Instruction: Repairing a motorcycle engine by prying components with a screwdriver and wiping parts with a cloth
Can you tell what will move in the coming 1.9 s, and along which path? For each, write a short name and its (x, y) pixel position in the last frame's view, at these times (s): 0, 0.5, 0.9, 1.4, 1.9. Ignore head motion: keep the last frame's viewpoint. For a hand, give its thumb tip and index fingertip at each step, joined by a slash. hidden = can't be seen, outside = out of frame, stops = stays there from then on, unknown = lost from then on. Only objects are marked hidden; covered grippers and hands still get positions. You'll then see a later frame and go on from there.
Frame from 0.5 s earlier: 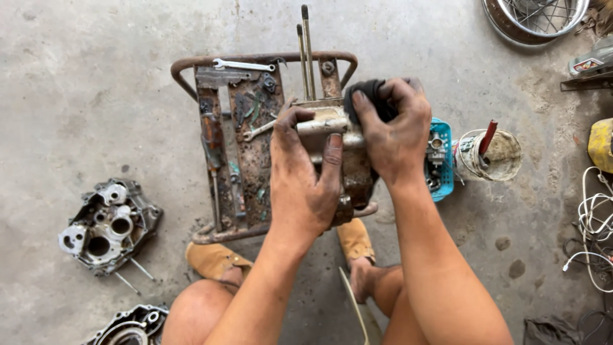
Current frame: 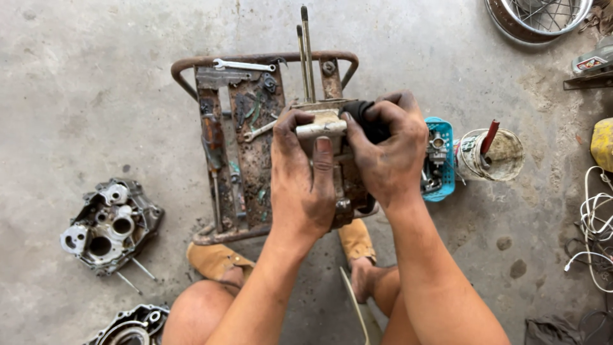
dark cleaning cloth: (367, 119) (364, 119) (364, 124) (367, 176) (383, 163)
left hand: (326, 142)/(312, 121) (314, 141)/(311, 117) (312, 143)/(310, 120) (308, 139)/(309, 115) (309, 138)/(311, 117)
right hand: (344, 118)/(367, 125) (341, 119)/(367, 123) (342, 122)/(367, 131) (345, 173)/(378, 186) (366, 157)/(392, 170)

